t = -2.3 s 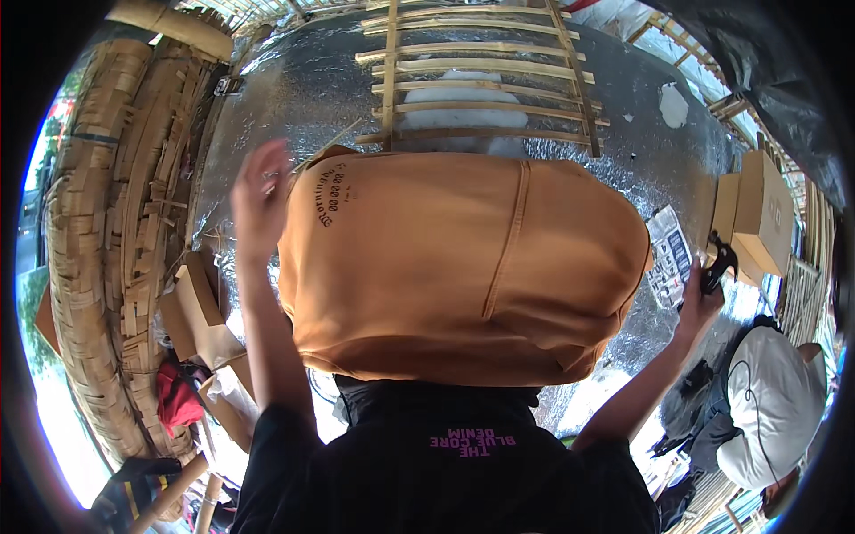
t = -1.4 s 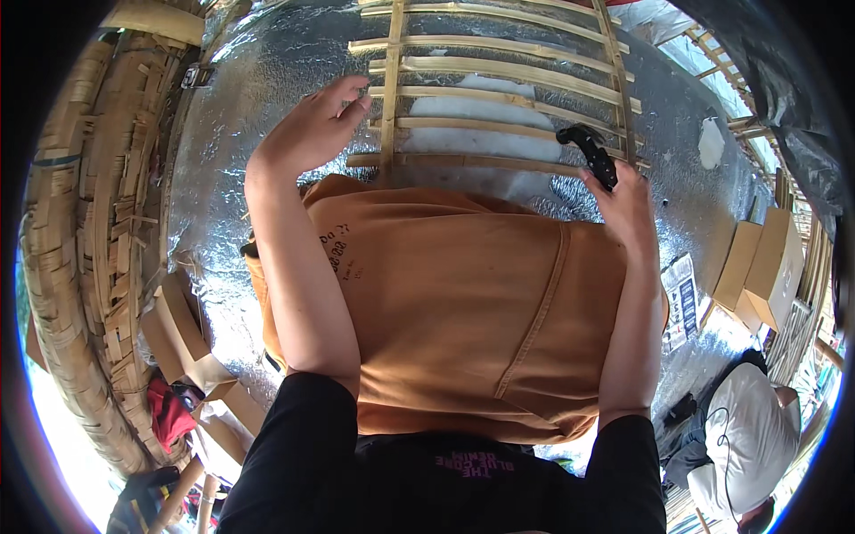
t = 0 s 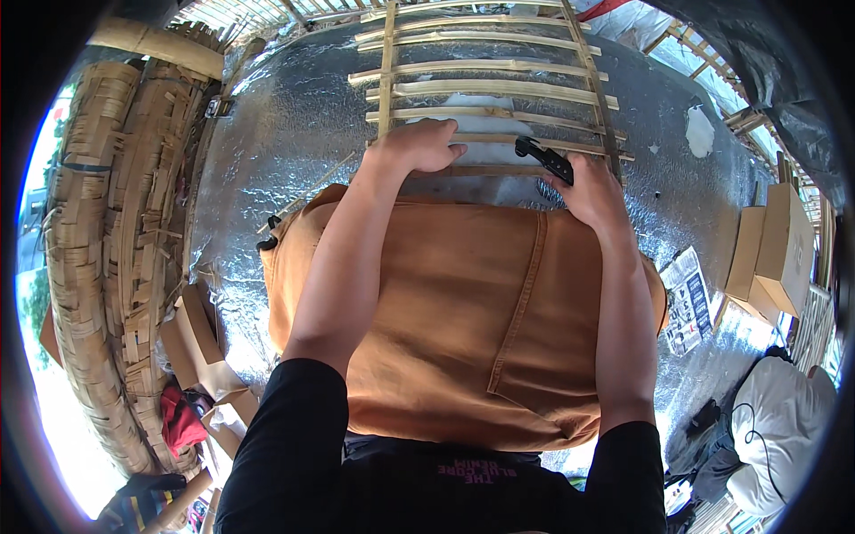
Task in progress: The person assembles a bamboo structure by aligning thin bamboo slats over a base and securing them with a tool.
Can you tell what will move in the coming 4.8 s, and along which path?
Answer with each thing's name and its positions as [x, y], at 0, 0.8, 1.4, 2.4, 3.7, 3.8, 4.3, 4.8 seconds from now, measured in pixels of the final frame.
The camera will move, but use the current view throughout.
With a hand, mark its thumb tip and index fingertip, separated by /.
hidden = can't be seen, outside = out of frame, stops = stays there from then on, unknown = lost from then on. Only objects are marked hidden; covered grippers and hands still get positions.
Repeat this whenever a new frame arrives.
small black claw hammer: [548, 159] [562, 137] [565, 134] [549, 135] [553, 129] [560, 129] [576, 138] [573, 145]
thin bamboo slat: [492, 112] [491, 114] [496, 125] [487, 126] [499, 131] stops
left hand: [461, 150]/[447, 134] [505, 108]/[483, 90] [511, 124]/[501, 107] [558, 165]/[562, 147] [550, 190]/[559, 169] [507, 175]/[504, 156] [503, 194]/[504, 162] [517, 191]/[527, 149]
right hand: [550, 177]/[566, 166] [561, 155]/[575, 154] [561, 152]/[577, 155] [552, 151]/[568, 145] [551, 147]/[566, 146] [557, 147]/[573, 145] [569, 156]/[592, 130] [581, 166]/[600, 134]

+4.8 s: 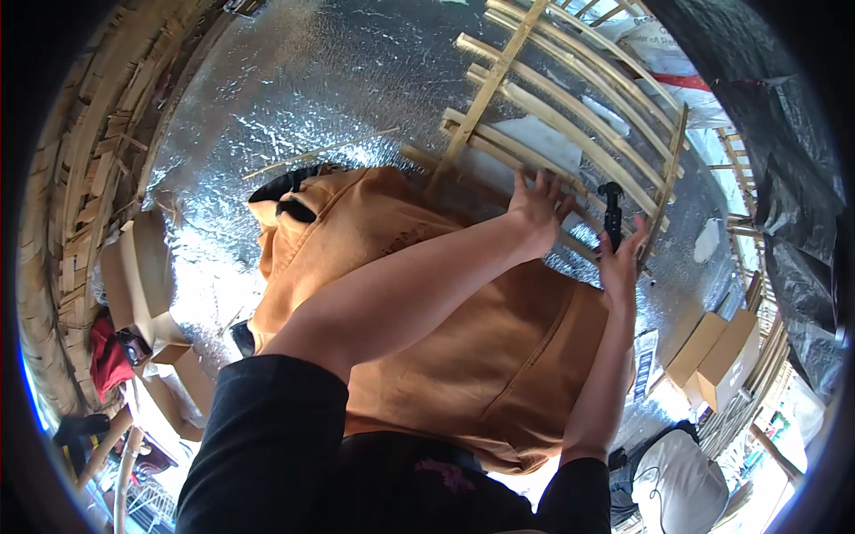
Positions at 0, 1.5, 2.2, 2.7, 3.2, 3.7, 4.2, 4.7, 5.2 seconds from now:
small black claw hammer: [612, 214] [518, 130] [526, 121] [516, 127] [519, 135] [512, 119] [513, 142] [526, 115] [520, 121]
left hand: [548, 236]/[573, 198] [523, 183]/[548, 181] [527, 176]/[553, 179] [533, 181]/[558, 179] [520, 188]/[547, 180] [540, 182]/[554, 178] [519, 180]/[556, 181] [520, 183]/[551, 183] [525, 186]/[554, 187]
right hand: [610, 235]/[641, 217] [521, 149]/[537, 150] [516, 144]/[530, 132] [513, 147]/[525, 133] [514, 152]/[527, 142] [495, 148]/[509, 137] [510, 150]/[529, 147] [516, 140]/[534, 141] [497, 148]/[515, 140]

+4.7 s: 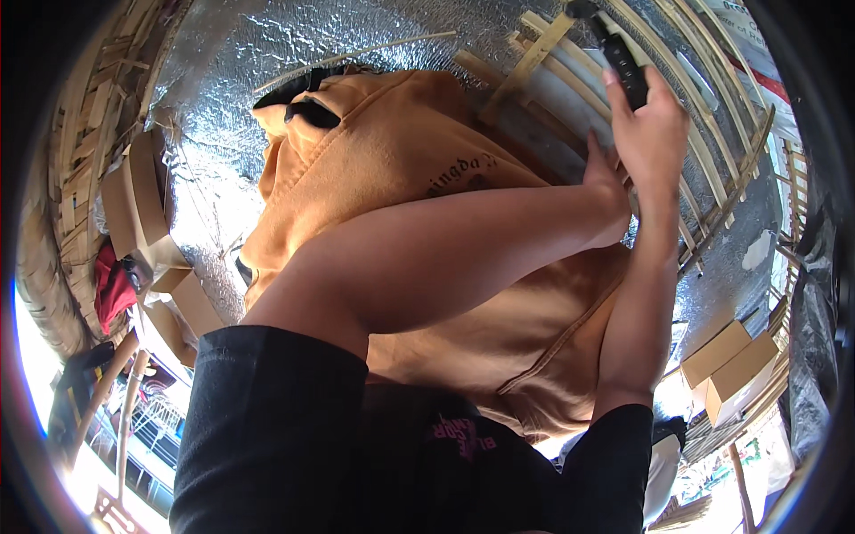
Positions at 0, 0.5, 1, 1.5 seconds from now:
small black claw hammer: [619, 53] [619, 57] [637, 66] [605, 72]
right hand: [603, 78]/[621, 85] [585, 80]/[606, 78] [594, 83]/[607, 101] [597, 86]/[615, 108]

